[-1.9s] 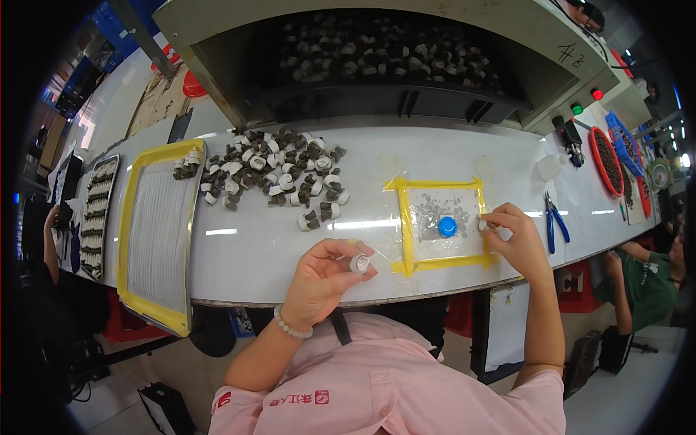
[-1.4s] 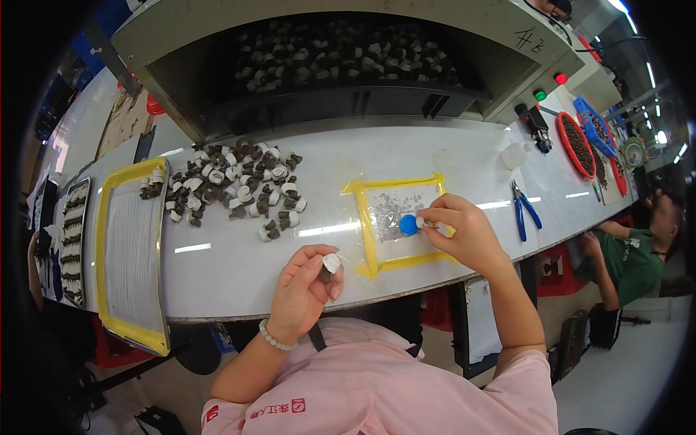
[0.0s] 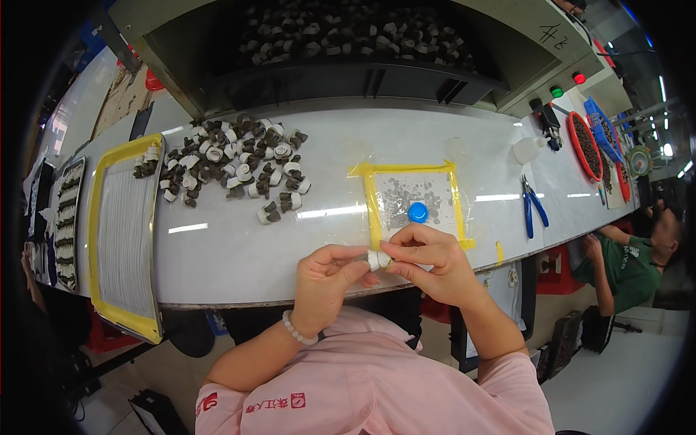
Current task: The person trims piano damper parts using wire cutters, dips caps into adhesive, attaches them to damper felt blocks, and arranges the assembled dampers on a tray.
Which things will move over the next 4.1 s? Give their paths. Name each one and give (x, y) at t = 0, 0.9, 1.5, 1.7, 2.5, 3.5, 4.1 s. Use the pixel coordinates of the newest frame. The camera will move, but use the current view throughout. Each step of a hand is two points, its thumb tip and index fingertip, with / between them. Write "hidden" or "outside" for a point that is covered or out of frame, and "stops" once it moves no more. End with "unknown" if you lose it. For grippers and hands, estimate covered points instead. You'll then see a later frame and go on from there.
dark damper block with white collar: (370, 261) (111, 195) (127, 172) hidden hidden hidden hidden
white and gold cap: (385, 260) (109, 190) hidden hidden hidden hidden hidden
bunch of white and gold caps: hidden hidden hidden hidden (477, 248) (447, 232) (458, 256)
left hand: (360, 265)/(363, 250) (121, 193)/(113, 191) (120, 174)/(118, 164) (120, 166)/(114, 155) (453, 321)/(467, 307) (442, 219)/(435, 207) (468, 234)/(468, 238)
right hand: (392, 270)/(381, 248) (424, 255)/(420, 219) (527, 282)/(527, 275) (488, 305)/(488, 303) (497, 251)/(504, 248) (468, 216)/(477, 211) (467, 242)/(467, 238)

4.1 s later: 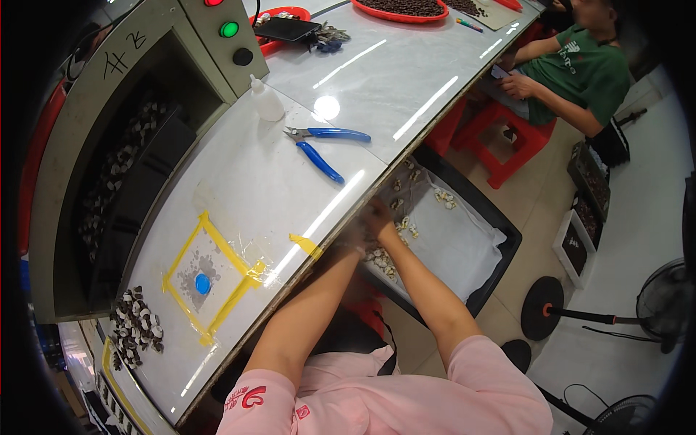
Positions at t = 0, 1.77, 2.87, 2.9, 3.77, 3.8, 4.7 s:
bunch of white and gold caps: (363, 225) (224, 177) stops
dark damper block with white collar: hidden (148, 356) (173, 358) (173, 358) (172, 356) (172, 355) (176, 341)
white and gold cap: hidden (252, 208) (213, 296) (213, 294) (170, 304) (170, 305) (161, 311)
left hand: (346, 203)/(356, 202) (160, 374)/(148, 365) (170, 354)/(176, 347) (171, 353)/(176, 347) (175, 350)/(181, 338) (176, 350)/(182, 336) (191, 340)/(191, 323)
right hand: (352, 210)/(354, 204) (273, 199)/(266, 187) (250, 290)/(236, 276) (250, 288)/(236, 274) (208, 288)/(196, 280) (208, 287)/(196, 280) (200, 296)/(187, 285)

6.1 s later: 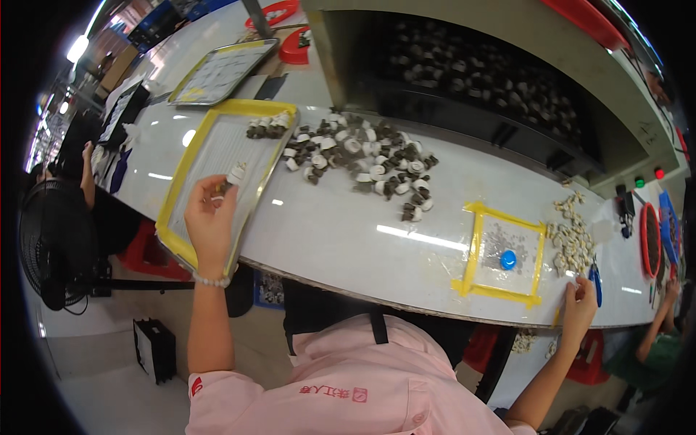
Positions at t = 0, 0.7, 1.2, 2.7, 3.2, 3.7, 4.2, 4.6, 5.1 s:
dark damper block with white collar: (227, 184) (243, 133) stops
white and gold cap: (238, 171) (245, 123) stops
dark damper block with white collar: (411, 213) (411, 213) (407, 199) (455, 285) (448, 288) (450, 291) (292, 180) (227, 132) (235, 129)
white and gold cap: (574, 284) (546, 285) (529, 290) (471, 287) (459, 288) (464, 292) (308, 170) (233, 125) (240, 121)
white and gold cap: hidden hidden hidden hidden hidden hidden (564, 266) (565, 252) (529, 280)
left hand: (239, 191)/(230, 178) (237, 128)/(235, 119) (407, 232)/(413, 209) (451, 299)/(459, 265) (443, 297)/(453, 280) (444, 306)/(452, 287) (295, 193)/(288, 170) (229, 134)/(223, 124) (291, 152)/(289, 130)
right hand: (571, 287)/(579, 281) (543, 293)/(550, 277) (528, 298)/(534, 284) (471, 298)/(473, 278) (457, 297)/(459, 278) (462, 303)/(463, 284) (558, 261)/(569, 251) (561, 262)/(565, 242) (523, 287)/(533, 278)

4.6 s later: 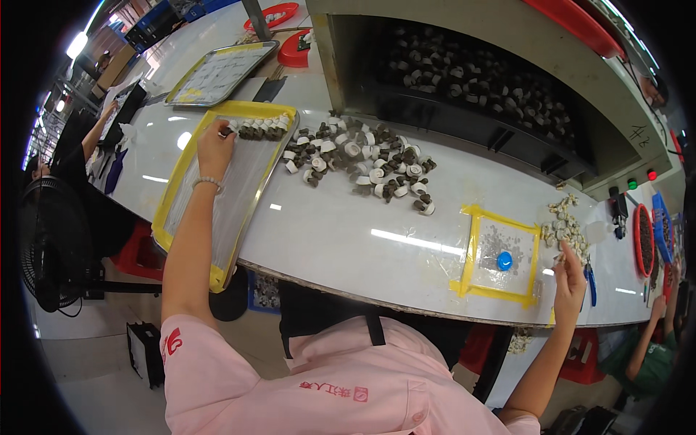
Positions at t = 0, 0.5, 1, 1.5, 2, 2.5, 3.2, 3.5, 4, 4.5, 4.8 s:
dark damper block with white collar: hidden hidden (366, 207) (442, 273) (449, 278) (448, 283) (450, 285) (325, 204) (220, 127) (235, 127) (235, 127)
white and gold cap: (561, 257) (526, 282) (525, 275) (510, 259) (495, 278) (462, 281) (465, 285) (340, 195) (230, 120) (240, 119) (240, 119)
white and gold cap: hidden hidden hidden hidden hidden hidden hidden (565, 275) (554, 290) (537, 278) (532, 278)
left hand: (231, 134)/(225, 123) (295, 154)/(294, 131) (370, 221)/(373, 205) (428, 278)/(443, 265) (434, 270)/(446, 271) (439, 278)/(447, 276) (434, 279)/(440, 273) (321, 214)/(318, 198) (230, 124)/(222, 122) (325, 170)/(318, 146) (384, 213)/(387, 193)
right hand: (557, 266)/(561, 247) (521, 290)/(530, 281) (518, 285)/(523, 270) (507, 268)/(509, 256) (487, 287)/(492, 268) (455, 297)/(458, 275) (475, 292)/(478, 272) (559, 276)/(565, 271) (550, 299)/(554, 288) (534, 288)/(537, 271) (529, 290)/(533, 278)

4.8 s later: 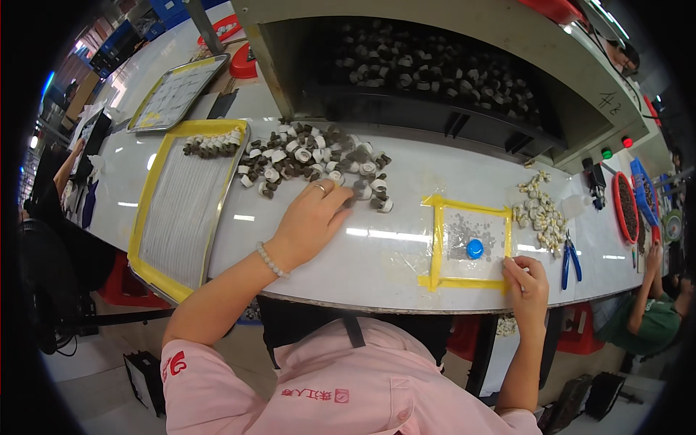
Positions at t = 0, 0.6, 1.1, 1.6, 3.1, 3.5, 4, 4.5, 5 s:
dark damper block with white collar: (346, 197) (371, 226) (418, 271) (412, 260) (411, 239) (413, 263) (419, 262) (425, 275) (425, 284)
white and gold cap: (510, 262) (498, 250) (486, 249) (498, 250) (495, 248) (489, 247) (478, 253) (443, 269) (438, 281)
left hand: (345, 215)/(345, 195) (364, 239)/(363, 220) (404, 284)/(408, 263) (396, 274)/(397, 248) (397, 250)/(408, 235) (402, 278)/(412, 257) (408, 277)/(420, 255) (405, 275)/(413, 270) (410, 284)/(418, 278)
right hand: (508, 274)/(510, 262) (491, 260)/(494, 246) (482, 257)/(480, 247) (486, 258)/(489, 244) (486, 258)/(490, 243) (483, 258)/(486, 243) (468, 267)/(470, 248) (435, 287)/(433, 264) (429, 295)/(427, 277)

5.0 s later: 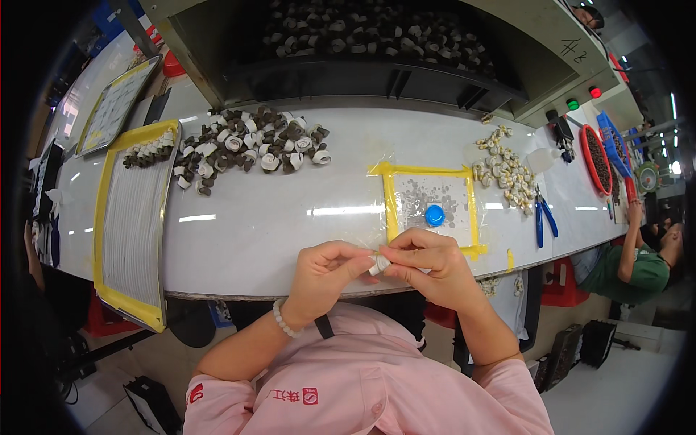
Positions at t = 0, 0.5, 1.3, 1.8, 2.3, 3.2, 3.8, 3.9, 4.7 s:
dark damper block with white collar: (372, 265) (380, 255) (119, 174) (124, 162) (125, 161) stops
white and gold cap: (383, 262) (400, 252) (126, 158) (130, 151) stops
dark damper block with white collar: hidden hidden hidden hidden hidden (337, 240) (382, 246) (383, 247) (388, 255)
white and gold cap: hidden hidden hidden (493, 211) (469, 222) (440, 213) (442, 216) (443, 218) (403, 253)
left hand: (365, 263)/(373, 255) (362, 263)/(370, 246) (129, 172)/(122, 166) (129, 158)/(126, 155) (143, 147)/(135, 137) (336, 252)/(338, 228) (382, 261)/(384, 232) (383, 261)/(385, 232) (381, 271)/(379, 247)
right hand: (388, 273)/(381, 252) (388, 265)/(381, 244) (493, 190)/(493, 169) (493, 216)/(500, 203) (471, 231)/(473, 216) (445, 221)/(447, 209) (443, 225)/(441, 210) (444, 226)/(441, 211) (406, 265)/(400, 241)

